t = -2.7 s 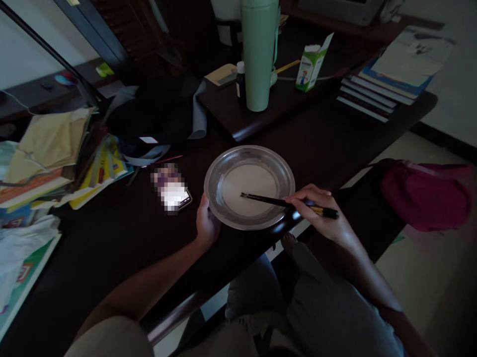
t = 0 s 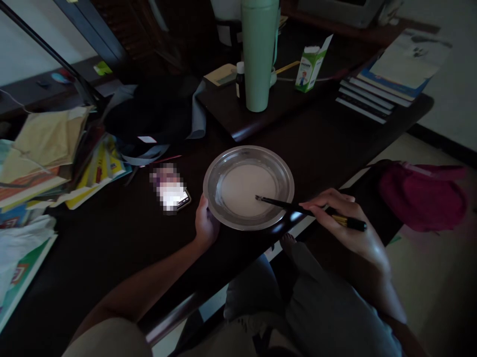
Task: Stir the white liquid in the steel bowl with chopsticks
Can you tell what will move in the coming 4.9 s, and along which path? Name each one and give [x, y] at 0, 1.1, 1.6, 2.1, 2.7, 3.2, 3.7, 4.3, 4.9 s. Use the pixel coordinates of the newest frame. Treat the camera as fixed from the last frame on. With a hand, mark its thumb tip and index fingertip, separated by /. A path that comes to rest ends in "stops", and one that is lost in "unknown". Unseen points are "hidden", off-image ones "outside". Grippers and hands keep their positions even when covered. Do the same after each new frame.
pair of black chopsticks with gold trim: [309, 211] [297, 211] [287, 197] [292, 210] [300, 198] [285, 208] [298, 198] [278, 203] [301, 210]
right hand: [308, 205]/[301, 209] [296, 205]/[291, 212] [288, 193]/[283, 198] [292, 205]/[288, 211] [301, 193]/[296, 199] [284, 204]/[280, 209] [299, 194]/[293, 200] [278, 200]/[274, 204] [300, 205]/[295, 211]

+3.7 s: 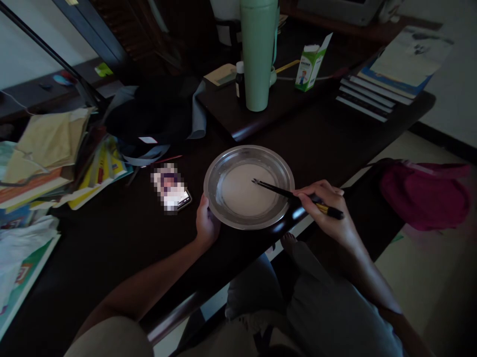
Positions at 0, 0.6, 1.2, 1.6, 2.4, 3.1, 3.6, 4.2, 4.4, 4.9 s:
pair of black chopsticks with gold trim: [297, 197] [277, 202] [301, 209] [274, 202] [285, 210] [306, 207] [277, 197] [298, 212] [278, 205] [303, 199]
right hand: [298, 193]/[292, 199] [277, 199]/[273, 203] [300, 204]/[294, 210] [275, 199]/[270, 203] [284, 206]/[279, 212] [305, 202]/[298, 206] [279, 193]/[274, 198] [296, 206]/[291, 212] [278, 201]/[274, 206] [302, 194]/[297, 199]

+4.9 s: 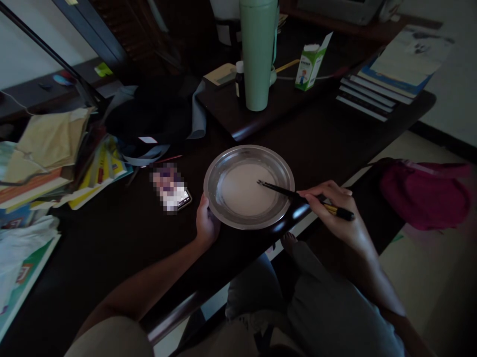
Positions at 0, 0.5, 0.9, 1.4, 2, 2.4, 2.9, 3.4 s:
pair of black chopsticks with gold trim: [305, 198] [282, 208] [292, 194] [291, 211] [308, 202] [285, 208] [308, 202] [281, 202]
right hand: [304, 194]/[298, 199] [280, 204]/[276, 209] [293, 190]/[288, 196] [289, 206]/[285, 213] [307, 195]/[300, 201] [284, 202]/[280, 209] [307, 195]/[301, 201] [280, 198]/[274, 202]

